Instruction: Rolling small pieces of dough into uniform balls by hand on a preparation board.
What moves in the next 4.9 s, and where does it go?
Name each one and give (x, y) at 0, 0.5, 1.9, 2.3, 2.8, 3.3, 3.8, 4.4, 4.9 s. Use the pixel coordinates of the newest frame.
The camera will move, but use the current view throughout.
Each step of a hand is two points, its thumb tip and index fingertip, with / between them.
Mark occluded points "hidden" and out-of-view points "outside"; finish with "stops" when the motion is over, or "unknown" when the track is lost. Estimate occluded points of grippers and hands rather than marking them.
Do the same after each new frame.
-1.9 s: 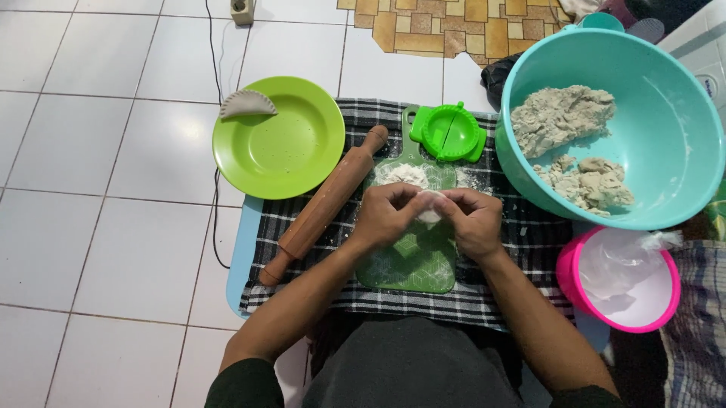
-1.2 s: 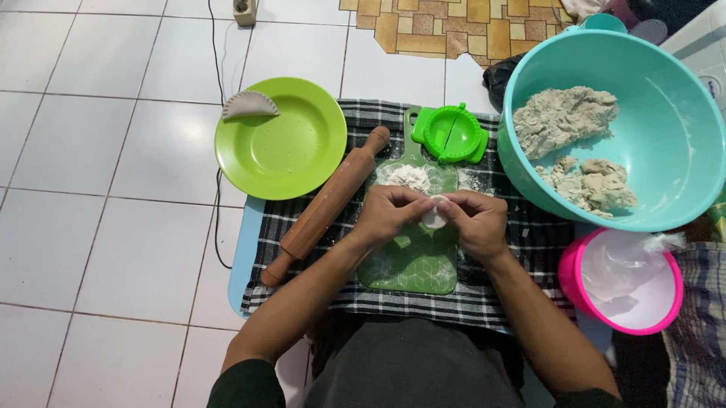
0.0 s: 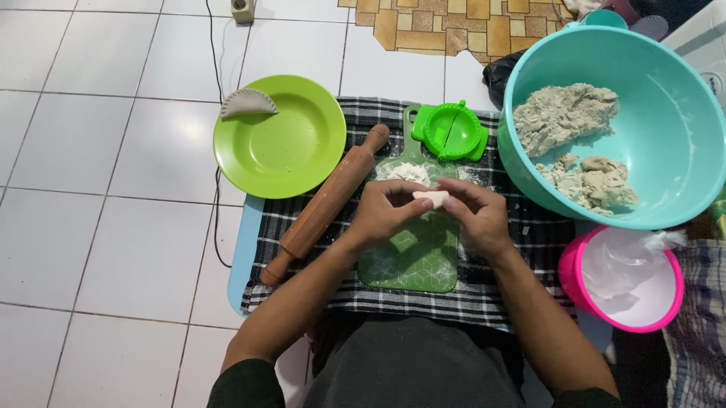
small white piece of dough: (431, 198) (437, 197) (412, 188) (408, 186) (414, 181) (465, 199) (466, 204) (468, 209) (470, 196)
left hand: (429, 204)/(425, 194) (422, 190)/(424, 195) (421, 192)/(423, 167) (427, 214)/(418, 169) (435, 220)/(419, 156) (420, 197)/(417, 180) (423, 200)/(426, 191) (418, 198)/(423, 186) (421, 194)/(424, 178)
right hand: (439, 199)/(436, 183) (438, 199)/(438, 188) (426, 203)/(432, 187) (406, 213)/(403, 190) (409, 212)/(415, 186) (450, 193)/(448, 201) (480, 172)/(467, 219) (480, 178)/(460, 218) (453, 182)/(447, 190)

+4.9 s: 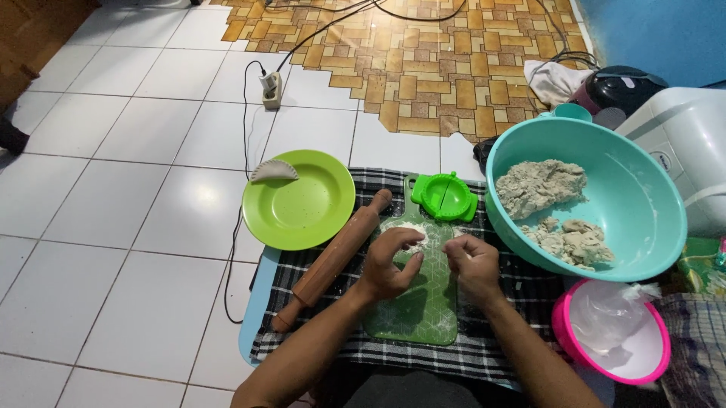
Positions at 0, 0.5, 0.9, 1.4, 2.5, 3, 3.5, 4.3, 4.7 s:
small white piece of dough: (465, 254) (457, 251) (463, 256) (460, 249) hidden (459, 255) (431, 254) (414, 258) (417, 265)
left hand: (421, 249)/(424, 235) (415, 251)/(418, 247) (409, 247)/(411, 250) (410, 254)/(414, 253) (412, 255)/(414, 256) (411, 255)/(414, 257) (419, 258)/(426, 255) (416, 255)/(416, 249) (414, 256)/(410, 256)
right hand: (449, 241)/(445, 248) (439, 244)/(435, 244) (446, 242)/(438, 236) (444, 246)/(438, 235) (455, 245)/(449, 269) (436, 250)/(438, 236) (430, 256)/(426, 241) (412, 267)/(415, 251) (411, 270)/(414, 252)

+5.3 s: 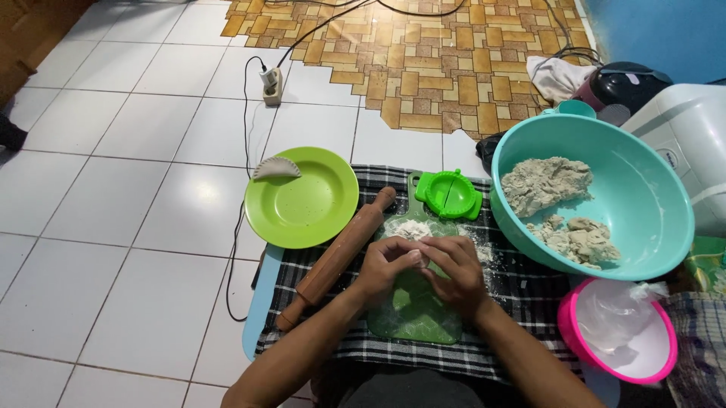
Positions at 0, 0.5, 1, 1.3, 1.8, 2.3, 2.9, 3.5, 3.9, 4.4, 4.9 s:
left hand: (422, 253)/(422, 247) (423, 253)/(423, 247) (425, 258)/(425, 256) (428, 262)/(428, 250) (430, 268)/(432, 257) (420, 256)/(425, 255) (419, 256)/(418, 253) stops

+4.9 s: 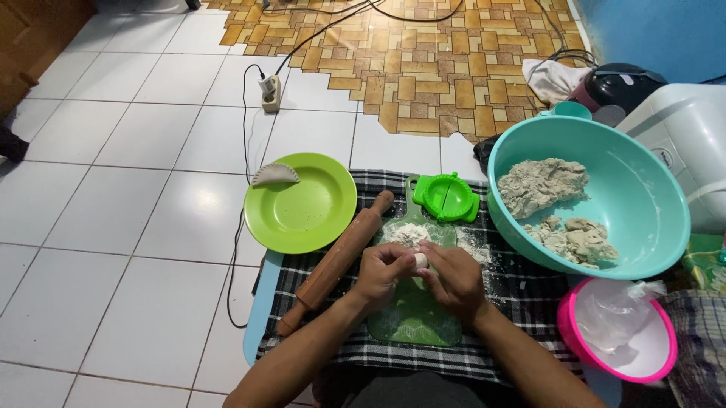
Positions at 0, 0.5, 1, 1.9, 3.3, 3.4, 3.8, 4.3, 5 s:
small white piece of dough: (420, 261) (419, 262) (417, 259) (415, 265) (391, 255) (391, 255) (390, 254) (387, 243) (388, 259)
left hand: (415, 255)/(414, 256) (417, 248)/(424, 259) (412, 247)/(418, 253) (411, 251)/(406, 262) (408, 248)/(413, 250) (396, 242)/(401, 263) (382, 231)/(388, 228) (400, 240)/(400, 227) (389, 247)/(403, 249)

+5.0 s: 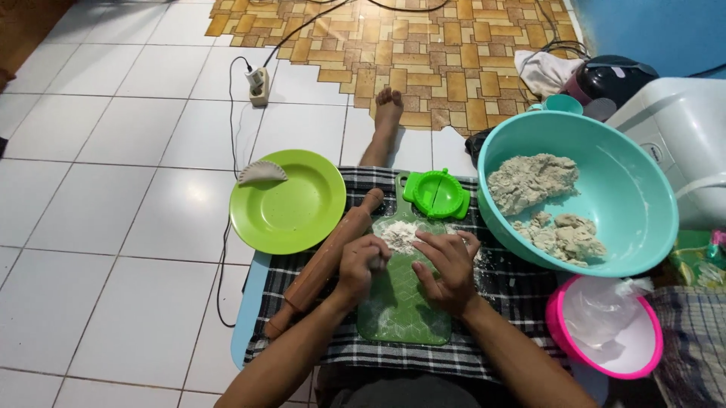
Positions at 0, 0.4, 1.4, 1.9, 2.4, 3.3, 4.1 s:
small white piece of dough: (377, 261) (380, 259) (389, 254) (402, 261) (406, 255) (411, 256) (413, 255)
left hand: (377, 248)/(392, 250) (387, 246)/(387, 266) (388, 245)/(401, 258) (410, 259)/(415, 254) (409, 260)/(408, 245) (411, 263)/(411, 253) (411, 261)/(410, 253)
right hand: (411, 261)/(412, 244) (409, 262)/(410, 245) (403, 269)/(404, 252) (396, 277)/(406, 249) (409, 263)/(408, 246) (409, 261)/(411, 255) (416, 262)/(415, 266)

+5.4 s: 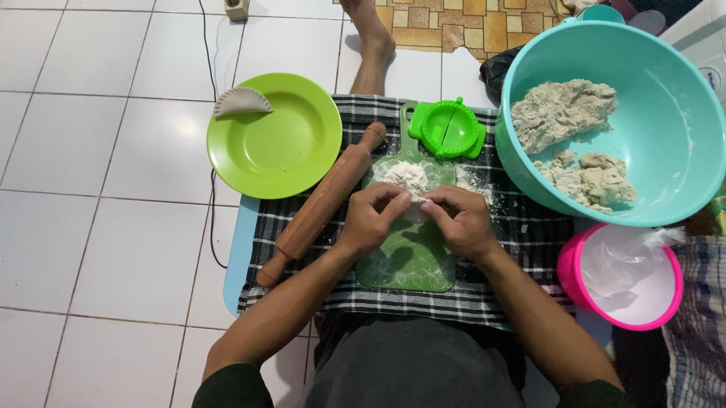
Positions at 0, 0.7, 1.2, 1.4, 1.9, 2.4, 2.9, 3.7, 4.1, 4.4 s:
left hand: (408, 195)/(411, 197) (418, 210)/(419, 197) (411, 196)/(417, 200) (419, 201)/(415, 219) (420, 211)/(401, 224) (410, 195)/(406, 211) (399, 186)/(406, 197) (414, 205)/(408, 188) (409, 198)/(410, 190) (424, 213)/(415, 178)

